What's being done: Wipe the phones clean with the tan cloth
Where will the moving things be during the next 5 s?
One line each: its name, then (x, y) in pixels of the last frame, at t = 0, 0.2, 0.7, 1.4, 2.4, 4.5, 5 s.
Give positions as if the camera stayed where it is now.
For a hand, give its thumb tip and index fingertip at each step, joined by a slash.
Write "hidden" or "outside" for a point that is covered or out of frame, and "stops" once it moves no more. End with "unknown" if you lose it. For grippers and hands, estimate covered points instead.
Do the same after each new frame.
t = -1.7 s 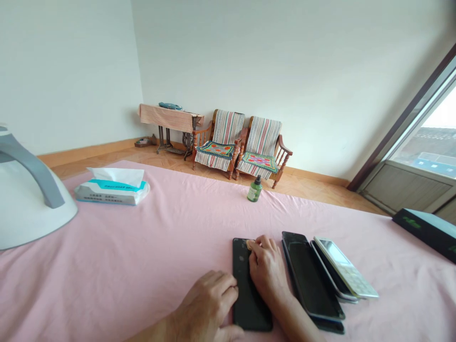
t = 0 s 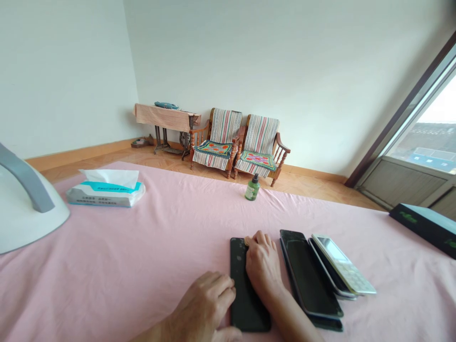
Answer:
tan cloth: (248, 241) (240, 248) (244, 242) (241, 261) (254, 268) hidden (243, 248)
right hand: (253, 251)/(242, 249) (250, 251)/(238, 249) (253, 252)/(240, 250) (250, 266)/(239, 269) (265, 279)/(250, 276) unknown

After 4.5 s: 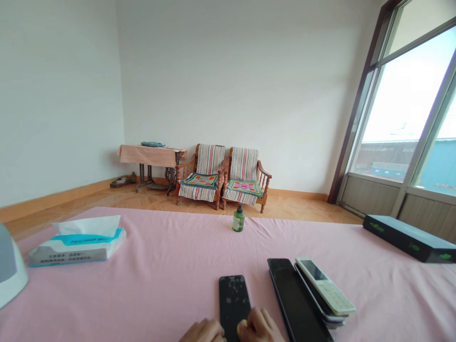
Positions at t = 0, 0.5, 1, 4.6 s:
black smartphone: hidden hidden (236, 322) (228, 332)
tan cloth: hidden (234, 288) outside (221, 282)

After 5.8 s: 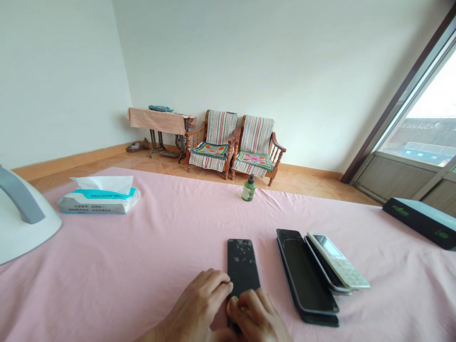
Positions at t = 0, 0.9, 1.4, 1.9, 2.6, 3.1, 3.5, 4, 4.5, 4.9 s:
black smartphone: (244, 276) (236, 285) (237, 286) (233, 285) (235, 287) (239, 288) (237, 288) (235, 287) (234, 287) (241, 289)
tan cloth: (232, 305) (234, 250) (233, 273) (231, 264) (234, 255) (239, 245) (239, 250) (236, 262) (234, 263) (245, 246)
left hand: (222, 339)/(236, 296) (233, 340)/(237, 290) outside/(236, 297) outside/(234, 300) outside/(235, 300) outside/(234, 300) outside/(234, 300) outside/(234, 299) outside/(235, 300) outside/(237, 299)
right hand: (239, 309)/(228, 306) (246, 263)/(229, 256) (247, 283)/(227, 278) (243, 274)/(225, 270) (246, 270)/(229, 264) (250, 258)/(234, 252) (249, 258)/(235, 256) (247, 274)/(230, 272) (245, 275)/(229, 270) (250, 255)/(240, 252)

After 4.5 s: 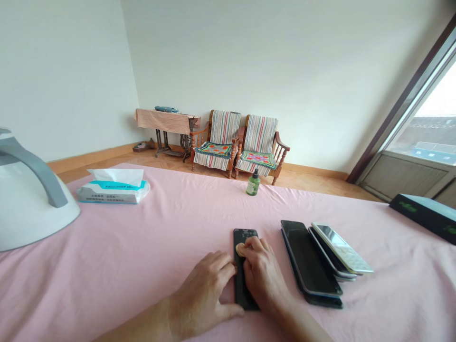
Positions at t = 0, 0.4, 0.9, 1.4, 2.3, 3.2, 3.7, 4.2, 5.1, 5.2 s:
black smartphone: (241, 269) (248, 271) (245, 272) (246, 271) stops
tan cloth: (240, 249) (250, 234) (242, 234) (248, 243) (252, 245) (257, 246) (258, 239) (251, 241) (244, 262) (255, 261)
left hand: (242, 321)/(242, 280) (244, 324)/(243, 280) (243, 323)/(242, 281) (243, 323)/(243, 279) (243, 321)/(244, 278) (241, 320)/(243, 278) (243, 322)/(243, 279) (242, 321)/(243, 278) (241, 321)/(241, 246) (242, 321)/(242, 249)
right hand: (250, 259)/(235, 255) (256, 242)/(245, 240) (252, 242)/(240, 239) (258, 252)/(244, 251) (261, 256)/(247, 252) (267, 257)/(254, 256) (267, 245)/(254, 241) (262, 247)/(246, 245) (258, 274)/(240, 270) (265, 275)/(247, 266)

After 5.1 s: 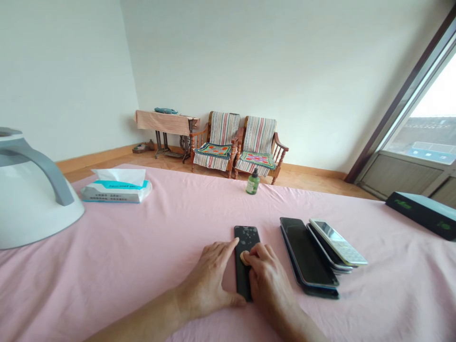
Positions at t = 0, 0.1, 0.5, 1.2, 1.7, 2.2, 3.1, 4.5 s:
black smartphone: (247, 263) (249, 262) (250, 260) (250, 248) (251, 263) stops
tan cloth: (244, 256) (255, 256) (255, 267) (235, 267) (252, 250) (243, 241) (241, 256) (244, 232)
left hand: (242, 311)/(242, 241) (243, 311)/(242, 244) (243, 313)/(244, 249) (241, 312)/(244, 250) (243, 312)/(243, 247) (244, 311)/(239, 241) (243, 311)/(243, 248) (247, 313)/(244, 247)
right hand: (258, 267)/(241, 264) (265, 268)/(248, 261) (262, 272)/(252, 282) (249, 274)/(231, 277) (261, 253)/(245, 252) (253, 247)/(236, 240) (258, 271)/(235, 252) (257, 244)/(238, 230)

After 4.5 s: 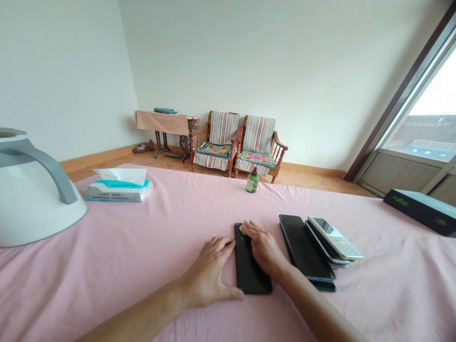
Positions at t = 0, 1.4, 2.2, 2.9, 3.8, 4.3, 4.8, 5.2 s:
black smartphone: (249, 260) (250, 257) (241, 253) (242, 242) (242, 245) stops
tan cloth: (244, 229) (269, 260) (271, 266) (268, 215) (255, 222) (246, 236) (253, 224) (257, 218)
left hand: (246, 305)/(243, 243) (244, 304)/(250, 261) (242, 292)/(245, 262) (227, 263)/(230, 273) (229, 265)/(233, 276) (229, 265)/(234, 275) (230, 264)/(232, 277) (230, 264)/(231, 277)
right hand: (256, 240)/(238, 227) (266, 252)/(256, 251) (264, 246)/(260, 245) (267, 211)/(262, 211) (260, 231)/(248, 223) (255, 242)/(241, 233) (259, 233)/(247, 223) (262, 226)/(252, 216)

